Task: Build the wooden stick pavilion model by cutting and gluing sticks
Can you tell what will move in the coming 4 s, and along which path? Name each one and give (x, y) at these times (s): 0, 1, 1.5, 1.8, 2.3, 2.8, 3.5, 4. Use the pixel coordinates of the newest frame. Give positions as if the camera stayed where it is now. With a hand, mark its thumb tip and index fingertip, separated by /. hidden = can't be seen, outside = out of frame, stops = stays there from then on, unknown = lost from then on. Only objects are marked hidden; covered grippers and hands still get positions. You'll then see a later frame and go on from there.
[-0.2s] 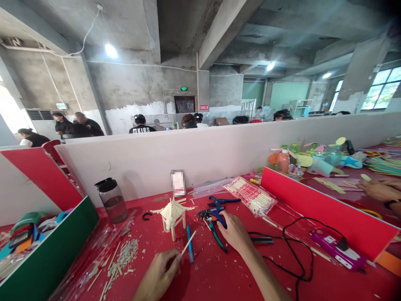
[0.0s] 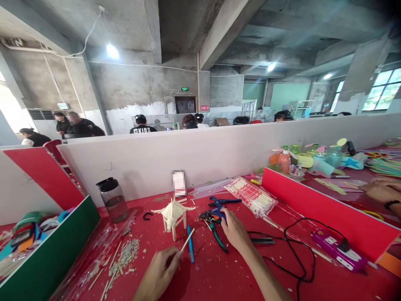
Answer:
blue pipe cutter: (220, 216) (224, 210) (216, 202) (213, 199) (206, 192) (209, 186) (207, 227) (207, 228)
wooden stick: (187, 241) (182, 237) (183, 235) (185, 231) (181, 221) (181, 223) (178, 224) (175, 223)
left hand: (182, 250)/(180, 268) (177, 246)/(180, 254) (179, 244)/(182, 252) (180, 239)/(181, 248) (180, 228)/(181, 242) (178, 230)/(180, 242) (177, 233)/(179, 242) (174, 228)/(177, 238)
right hand: (224, 218)/(220, 211) (239, 219)/(238, 218) unknown

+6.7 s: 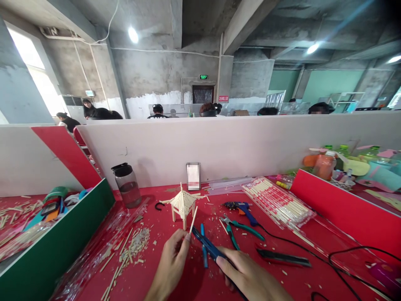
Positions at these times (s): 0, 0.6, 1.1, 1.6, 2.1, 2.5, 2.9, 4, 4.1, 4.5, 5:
blue pipe cutter: (212, 249) (208, 250) (206, 250) (206, 251) (203, 260) (203, 259) (203, 259) (199, 256) (197, 256) (191, 255) (187, 254)
wooden stick: (193, 222) (195, 224) (195, 225) (195, 226) (190, 232) (190, 232) (190, 231) (189, 230) (187, 229) (183, 230) (176, 229)
left hand: (191, 233)/(190, 250) (192, 236)/(193, 250) (191, 235)/(188, 252) (191, 245)/(191, 231) (190, 254)/(196, 242) (189, 254)/(196, 241) (189, 253)/(196, 241) (187, 251)/(193, 240) (187, 250)/(193, 240) (182, 254)/(189, 245) (172, 255)/(183, 246)
right hand: (218, 256)/(211, 254) (215, 261)/(207, 254) (213, 259)/(206, 254) (214, 260)/(209, 266) (212, 269)/(209, 270) (212, 268)/(209, 271) (212, 270)/(209, 271) (211, 266)/(204, 261) (211, 266)/(205, 261) (213, 275)/(204, 263) unknown

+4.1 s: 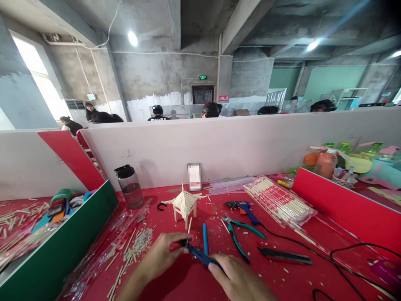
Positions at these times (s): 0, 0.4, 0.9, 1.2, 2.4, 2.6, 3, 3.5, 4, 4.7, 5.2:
blue pipe cutter: (199, 254) (193, 253) (190, 252) (187, 251) (201, 262) (200, 260) (196, 264) stops
wooden stick: (189, 228) (185, 229) (178, 229) (173, 230) hidden hidden hidden hidden hidden hidden hidden
short wooden stick piece: hidden hidden hidden hidden hidden hidden (180, 251) (184, 251) (188, 248) (190, 245) (192, 242)
left hand: (189, 249)/(195, 239) (184, 252)/(191, 244) (175, 254)/(185, 245) (173, 253)/(183, 248) (168, 267)/(173, 266) (170, 264)/(173, 268) (182, 250)/(180, 255) (185, 251)/(184, 255) (188, 246)/(186, 252) (190, 247)/(187, 254) (189, 244)/(191, 244)
right hand: (213, 264)/(207, 259) (214, 273)/(206, 262) unknown

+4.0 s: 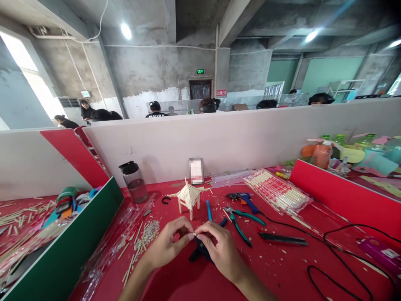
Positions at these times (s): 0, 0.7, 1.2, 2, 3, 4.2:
short wooden stick piece: (195, 235) (197, 232) (199, 229) (199, 232) (198, 234) (194, 207)
left hand: (195, 233)/(194, 238) (197, 234)/(195, 240) (196, 231)/(197, 231) (194, 229)/(198, 233) (197, 231)/(197, 237) (188, 200)/(189, 201)
right hand: (199, 232)/(196, 238) (199, 230)/(197, 236) (200, 227)/(199, 232) (200, 231)/(194, 229) (199, 229)/(198, 234) (194, 205)/(197, 206)

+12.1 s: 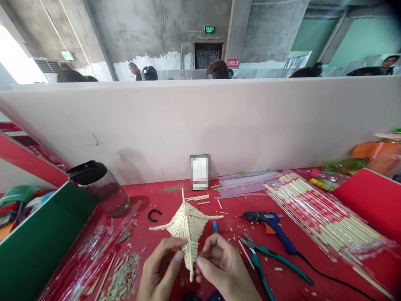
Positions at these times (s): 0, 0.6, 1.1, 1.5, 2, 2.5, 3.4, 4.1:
short wooden stick piece: (195, 260) (195, 259) (200, 270) hidden hidden hidden hidden hidden
left hand: (182, 252)/(186, 247) (181, 250)/(187, 245) (170, 268)/(178, 266) outside outside (175, 259)/(176, 260) (175, 259)/(177, 262) (179, 260)/(181, 267)
right hand: (196, 258)/(204, 254) (194, 258)/(202, 254) (200, 270)/(211, 265) outside/(217, 295) outside/(219, 300) (260, 240)/(265, 246) (267, 224)/(271, 221) (276, 231)/(288, 233)

